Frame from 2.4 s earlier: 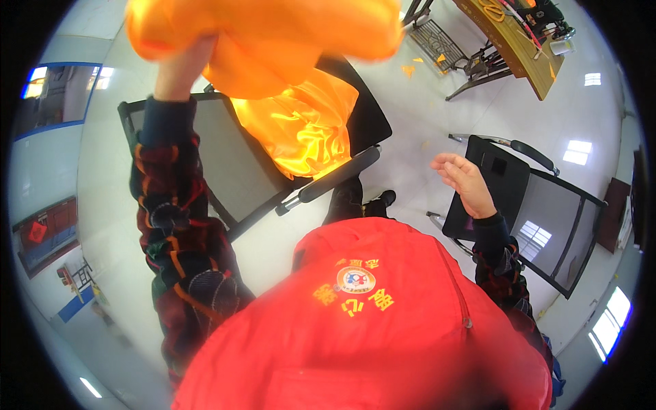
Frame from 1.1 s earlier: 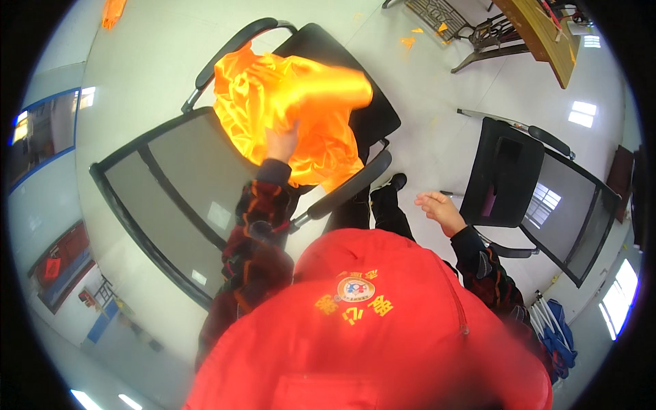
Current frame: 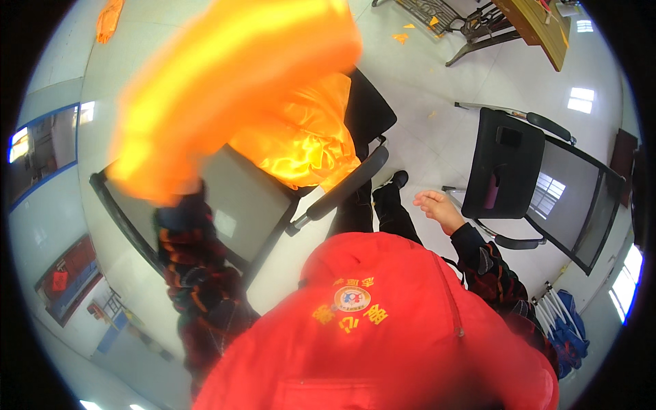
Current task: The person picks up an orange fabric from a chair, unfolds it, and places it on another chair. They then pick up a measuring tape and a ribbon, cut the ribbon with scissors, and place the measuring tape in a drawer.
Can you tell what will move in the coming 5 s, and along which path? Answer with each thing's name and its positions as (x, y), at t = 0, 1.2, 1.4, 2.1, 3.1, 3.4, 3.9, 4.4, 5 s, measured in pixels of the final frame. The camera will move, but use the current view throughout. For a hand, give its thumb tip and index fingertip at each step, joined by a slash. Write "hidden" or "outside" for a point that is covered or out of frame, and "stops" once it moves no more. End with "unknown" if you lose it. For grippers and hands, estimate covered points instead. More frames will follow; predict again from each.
orange satin garment: (241, 87) (290, 117) (287, 122) stops
left hand: (180, 117)/(176, 91) (323, 173)/(321, 170) (356, 225)/(353, 224) (385, 203)/(381, 203) (399, 241)/(396, 240) (391, 223)/(391, 225) (389, 235)/(387, 237) (399, 192)/(396, 190) (373, 202)/(373, 199)
right hand: (421, 198)/(416, 198) (436, 201)/(430, 201) (432, 209)/(427, 209) (440, 235)/(434, 235) (430, 238)/(429, 240) (435, 253)/(435, 254) (433, 227)/(432, 231) (420, 219)/(419, 222) (424, 206)/(422, 209)

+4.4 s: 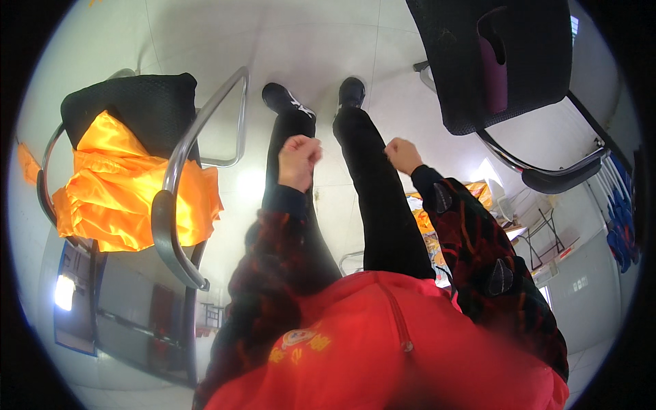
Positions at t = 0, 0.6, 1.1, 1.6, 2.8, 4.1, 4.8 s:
wad of loose orange threads: hidden hidden hidden hidden (282, 207) (286, 175) (292, 252)
left hand: (316, 142)/(310, 142) (307, 154)/(306, 148) (311, 146)/(309, 146) (283, 149)/(280, 153) (279, 213)/(280, 212) (287, 184)/(289, 183) (290, 257)/(291, 255)
right hand: (386, 146)/(389, 148) (375, 134)/(375, 139) (369, 151)/(370, 156) (364, 150)/(365, 153) (361, 161)/(362, 166) (370, 165)/(371, 169) (366, 165)/(367, 168)

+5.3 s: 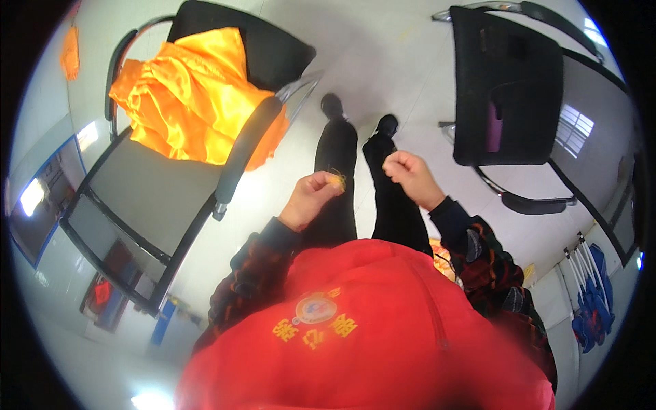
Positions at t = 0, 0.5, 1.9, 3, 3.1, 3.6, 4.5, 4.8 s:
wad of loose orange threads: (337, 182) (400, 184) (505, 228) hidden hidden hidden hidden hidden
left hand: (337, 186)/(341, 188) (402, 185)/(408, 188) (509, 214)/(493, 230) unknown
right hand: (387, 165)/(386, 167) (414, 195)/(409, 184) (506, 243)/(505, 226) unknown

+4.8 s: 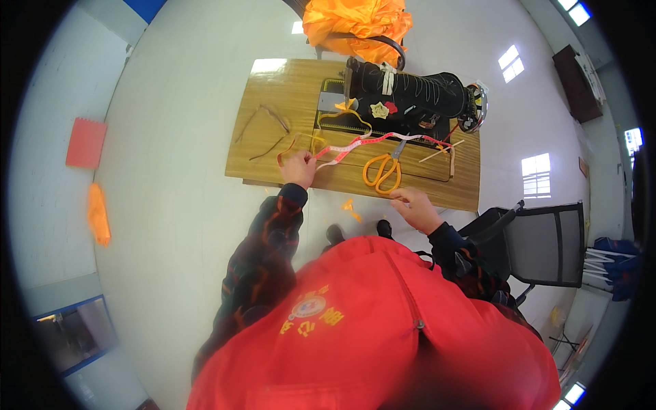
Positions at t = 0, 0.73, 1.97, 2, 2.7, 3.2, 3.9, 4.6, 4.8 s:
yellow and pink measuring tape: (348, 146) (359, 162) (370, 160) (370, 159) (376, 194) (378, 195) (391, 197) (364, 194) (369, 187)
left hand: (314, 159)/(310, 160) (316, 164)/(322, 173) (274, 195)/(289, 209) (275, 194)/(290, 204) (375, 199)/(385, 191) (369, 215)/(368, 210) (357, 188)/(374, 213) (327, 179)/(356, 192) (338, 183)/(366, 200)
right hand: (394, 203)/(394, 196) (384, 148)/(375, 150) (437, 133)/(426, 134) (436, 134)/(425, 135) (379, 203)/(367, 204) (402, 185)/(403, 204) (378, 209)/(366, 192) (373, 205)/(358, 193) (373, 199)/(362, 168)

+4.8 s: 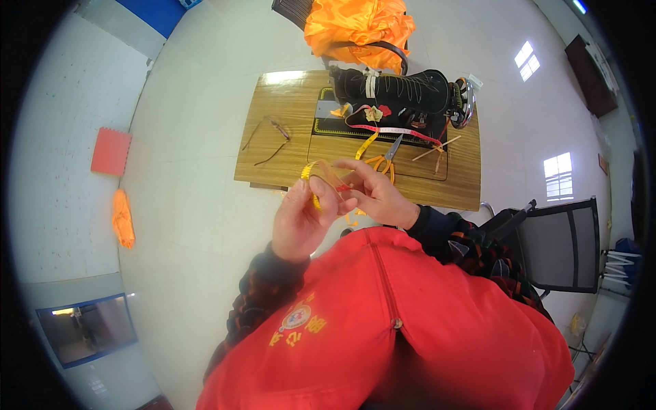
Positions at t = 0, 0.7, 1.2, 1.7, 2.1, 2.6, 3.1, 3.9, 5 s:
yellow and pink measuring tape: (320, 179) (309, 176) (287, 171) (298, 162) (295, 167) (292, 205) (308, 189) (327, 202) (300, 173)
left hand: (300, 178)/(321, 192) (289, 181)/(307, 196) (275, 168)/(286, 179) (288, 163)/(294, 172) (287, 170)/(295, 181) (271, 179)/(287, 194) (322, 212)/(320, 206) (311, 199)/(319, 230) (284, 163)/(306, 166)
right hand: (345, 195)/(336, 166) (384, 152)/(378, 152) (445, 183)/(440, 186) (455, 233)/(466, 224) (447, 227)/(457, 214) (320, 202)/(316, 198) (337, 212)/(341, 216) (341, 208)/(336, 216) (344, 209)/(340, 221)

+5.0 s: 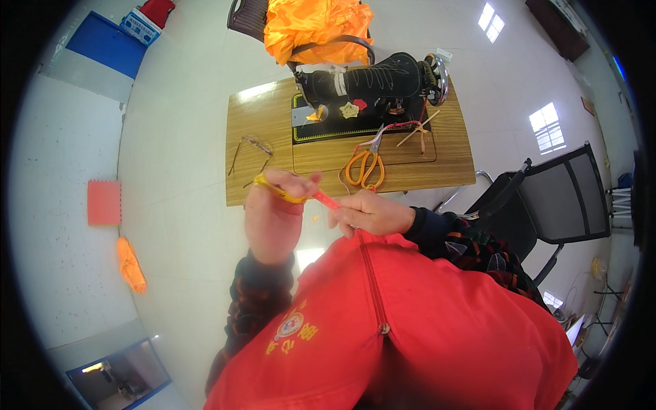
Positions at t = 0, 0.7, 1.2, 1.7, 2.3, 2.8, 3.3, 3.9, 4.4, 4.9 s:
yellow and pink measuring tape: (285, 191) (328, 205) (300, 186) (293, 177) (319, 186) (304, 184) (312, 179) (292, 173) (327, 182) (309, 173)
left hand: (265, 185)/(287, 183) (318, 210)/(320, 241) (266, 178)/(286, 222) (273, 172)/(304, 178) (335, 208)/(323, 213) (280, 179)/(288, 223) (284, 172)/(305, 212) (277, 168)/(305, 169) (335, 193)/(342, 204) (297, 165)/(317, 172)
right hand: (338, 215)/(337, 227) (349, 185)/(346, 183) (340, 197)/(334, 204) (335, 208)/(330, 217) (359, 174)/(368, 187) (356, 154)/(355, 147) (340, 191)/(327, 177) (343, 213)/(343, 223) (350, 179)/(353, 190) (335, 211)/(331, 200)

